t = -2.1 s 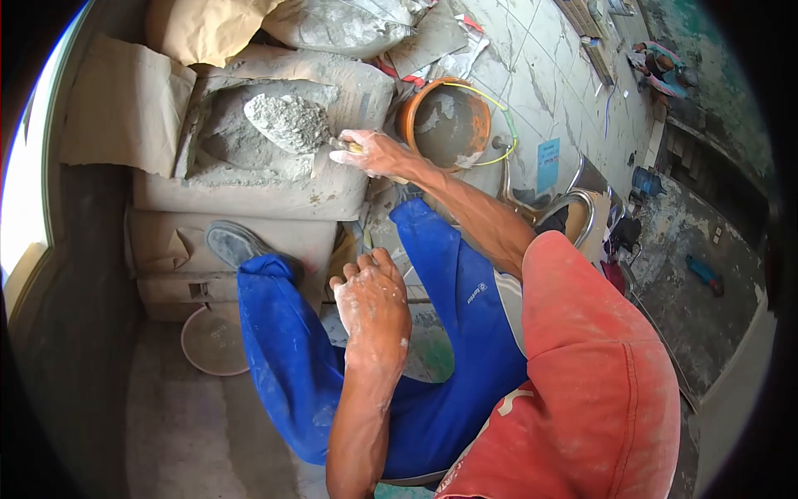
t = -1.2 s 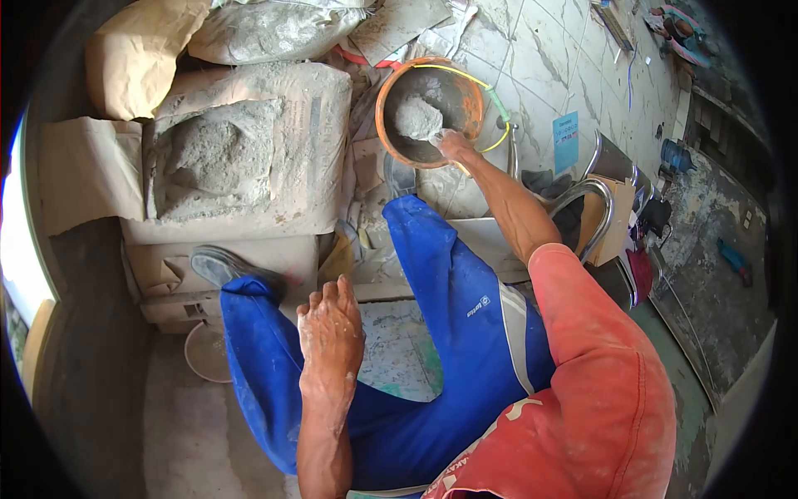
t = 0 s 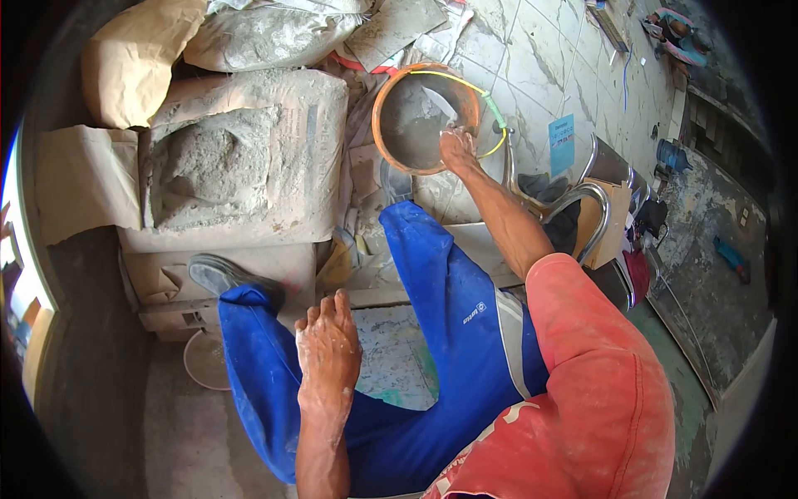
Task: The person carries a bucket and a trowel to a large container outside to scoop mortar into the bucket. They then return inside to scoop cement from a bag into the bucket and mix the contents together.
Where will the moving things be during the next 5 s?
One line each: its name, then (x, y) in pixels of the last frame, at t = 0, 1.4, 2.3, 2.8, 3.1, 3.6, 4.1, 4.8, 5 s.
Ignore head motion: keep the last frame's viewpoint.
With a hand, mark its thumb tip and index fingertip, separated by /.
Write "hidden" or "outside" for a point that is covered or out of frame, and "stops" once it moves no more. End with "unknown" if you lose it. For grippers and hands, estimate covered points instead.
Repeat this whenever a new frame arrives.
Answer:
metal trowel with yellow handle: (445, 109) (205, 140) (205, 182) (319, 156) (443, 139) (442, 123) (418, 125) (450, 131) (285, 144)
left hand: (340, 326)/(338, 295) (281, 358)/(262, 334) (312, 343)/(296, 322) (332, 327)/(326, 308) (332, 328)/(329, 299) (338, 319)/(338, 290) (334, 319)/(334, 293) (339, 326)/(332, 305) (335, 327)/(326, 310)
right hand: (443, 132)/(448, 129) (223, 159)/(225, 145) (233, 188)/(229, 167) (358, 191)/(369, 167) (457, 156)/(466, 150) (457, 144)/(457, 137) (429, 142)/(429, 139) (464, 168)/(475, 156) (322, 172)/(333, 152)

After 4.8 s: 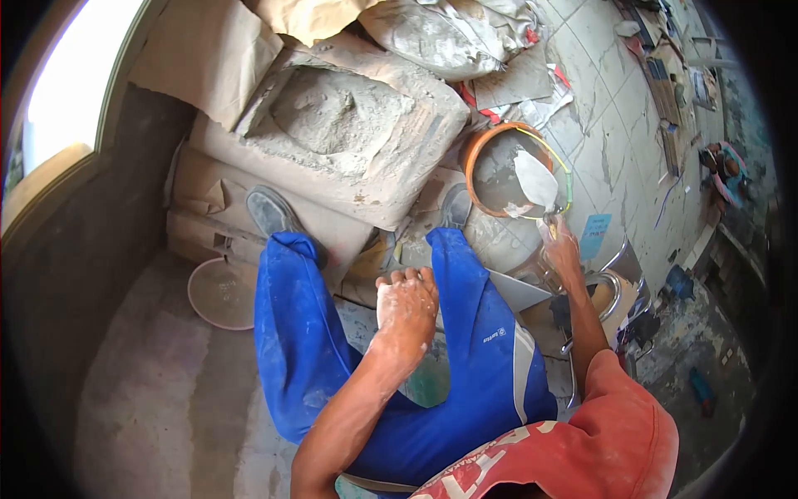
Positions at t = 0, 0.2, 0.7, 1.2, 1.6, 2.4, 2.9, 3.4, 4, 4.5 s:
metal trowel with yellow handle: (540, 188) (433, 135) (320, 112) (323, 128) (426, 162) (521, 181) (511, 178) (501, 182) (533, 190) (349, 101)
left hand: (418, 298)/(419, 278) (420, 296)/(417, 280) (371, 308)/(362, 272) (380, 301)/(375, 282) (404, 299)/(404, 282) (433, 299)/(445, 275) (428, 300)/(438, 279) (426, 302)/(436, 280) (435, 306)/(436, 285) (401, 318)/(396, 290)
right hand: (540, 220)/(548, 215) (456, 172)/(466, 162) (329, 130)/(341, 121) (340, 148)/(355, 132) (446, 196)/(455, 190) (519, 197)/(518, 197) (509, 203)/(509, 198) (508, 207)/(510, 198) (533, 227)/(541, 217) (370, 126)/(371, 117)

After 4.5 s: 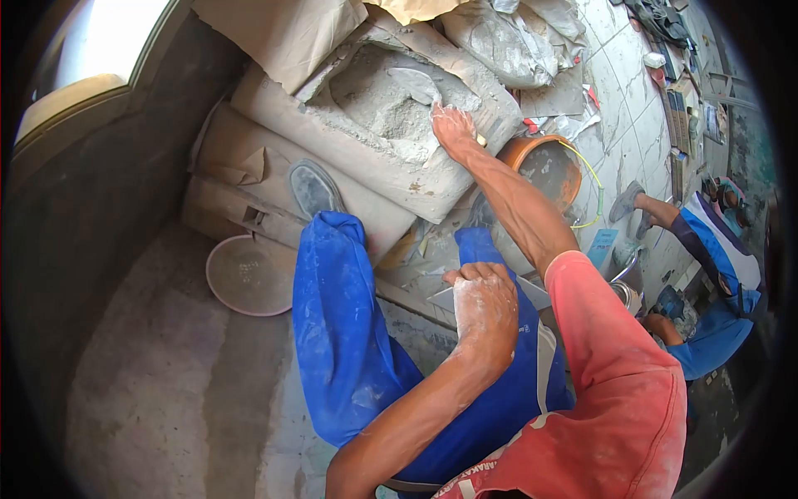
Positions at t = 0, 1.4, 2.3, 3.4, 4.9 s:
metal trowel with yellow handle: (421, 89) (549, 203) (559, 191) (583, 202) (540, 197)
left hand: (488, 308)/(486, 280) (480, 288)/(483, 277) (501, 286)/(503, 278) (499, 284)/(499, 273) (487, 304)/(488, 289)
right hand: (440, 117)/(439, 109) (543, 221)/(536, 226) (550, 204)/(549, 204) (575, 231)/(578, 231) (539, 230)/(534, 232)

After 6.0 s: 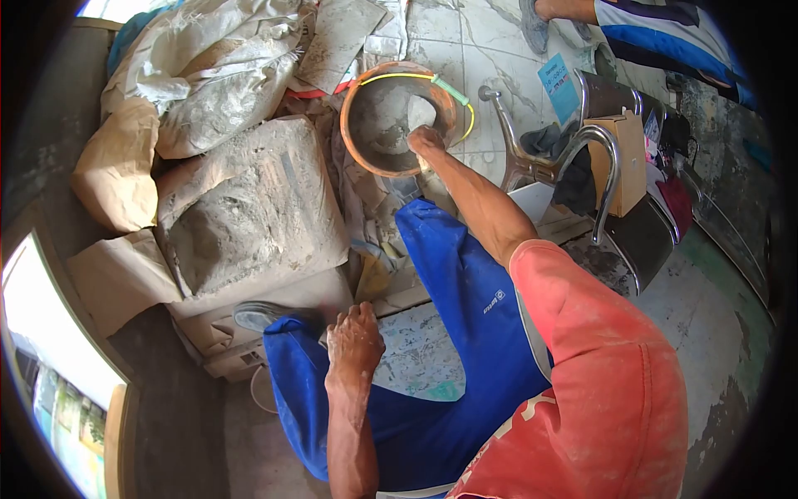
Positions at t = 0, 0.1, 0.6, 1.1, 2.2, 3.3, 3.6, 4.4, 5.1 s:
metal trowel with yellow handle: (420, 117) (410, 116) (392, 122) (420, 129) (218, 248) (419, 104) (403, 120) (405, 141) (415, 122)
left hand: (367, 327)/(366, 316) (366, 329)/(364, 319) (364, 331)/(364, 320) (357, 333)/(352, 321) (343, 358)/(334, 344) (368, 334)/(364, 320) (364, 336)/(360, 323) (353, 344)/(351, 331) (364, 353)/(354, 334)
right hand: (412, 136)/(415, 138) (409, 139)/(413, 138) (407, 145)/(410, 139) (432, 168)/(443, 155) (238, 248)/(241, 229) (425, 126)/(430, 120) (424, 144)/(423, 135) (425, 154)/(426, 154) (435, 150)/(439, 147)

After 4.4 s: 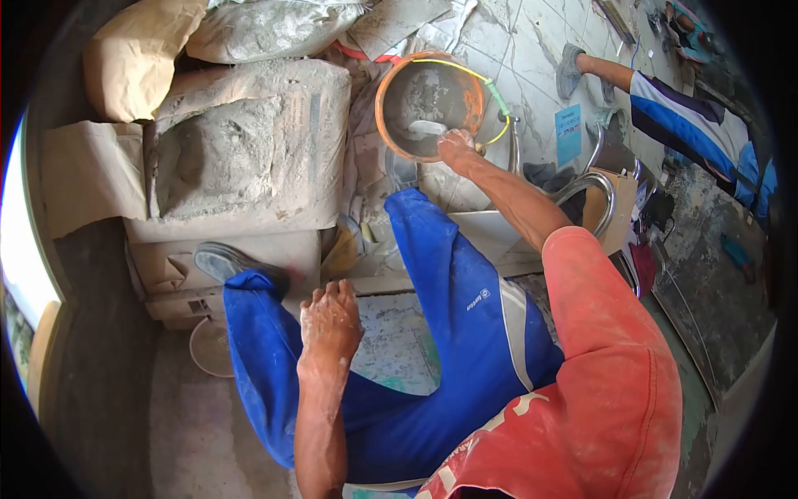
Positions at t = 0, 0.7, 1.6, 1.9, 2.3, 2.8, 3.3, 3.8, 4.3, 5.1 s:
metal trowel with yellow handle: (431, 128) (451, 115) (205, 156) (212, 176) (231, 169) (440, 139) (453, 116) (427, 114) (444, 110) (216, 146)
left hand: (345, 311)/(346, 295) (353, 322)/(349, 299) (324, 325)/(318, 315) (318, 329)/(315, 320) (338, 321)/(336, 308) (362, 315)/(358, 299) (371, 310)/(370, 290) (365, 308)/(364, 293) (361, 311)/(360, 295) (355, 315)/(350, 302)
right hand: (447, 147)/(446, 148) (461, 146)/(463, 144) (224, 167)/(234, 151) (230, 175)/(238, 158) (262, 175)/(273, 156) (444, 157)/(446, 164) (449, 137)/(456, 137) (430, 140)/(432, 134) (449, 136)/(450, 134) (248, 147)/(247, 135)

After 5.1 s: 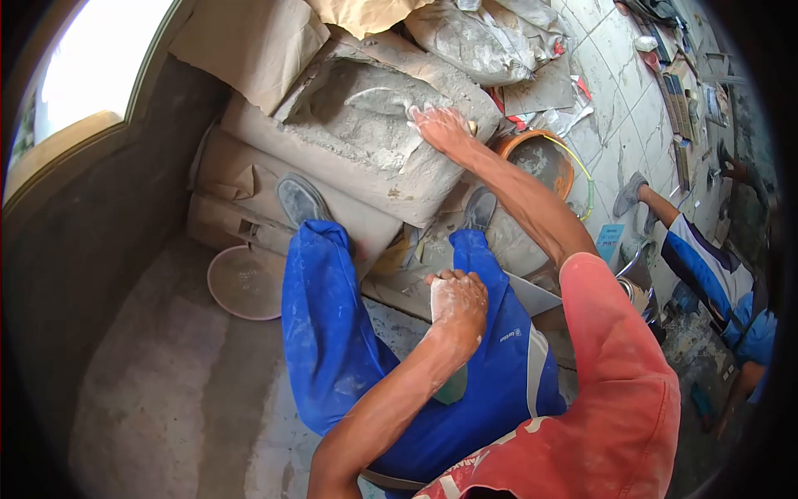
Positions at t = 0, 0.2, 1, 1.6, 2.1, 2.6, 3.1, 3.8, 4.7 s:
metal trowel with yellow handle: (391, 102) (388, 86) (392, 123) (540, 204) (541, 184) (540, 177) (554, 189) (552, 180) (534, 182)
right hand: (421, 123)/(421, 113) (416, 105)/(412, 98) (419, 140)/(427, 123) (540, 229)/(544, 227) (538, 196)/(541, 199) (540, 202)/(540, 198) (551, 210)/(553, 206) (545, 210)/(544, 202) (532, 197)/(528, 198)

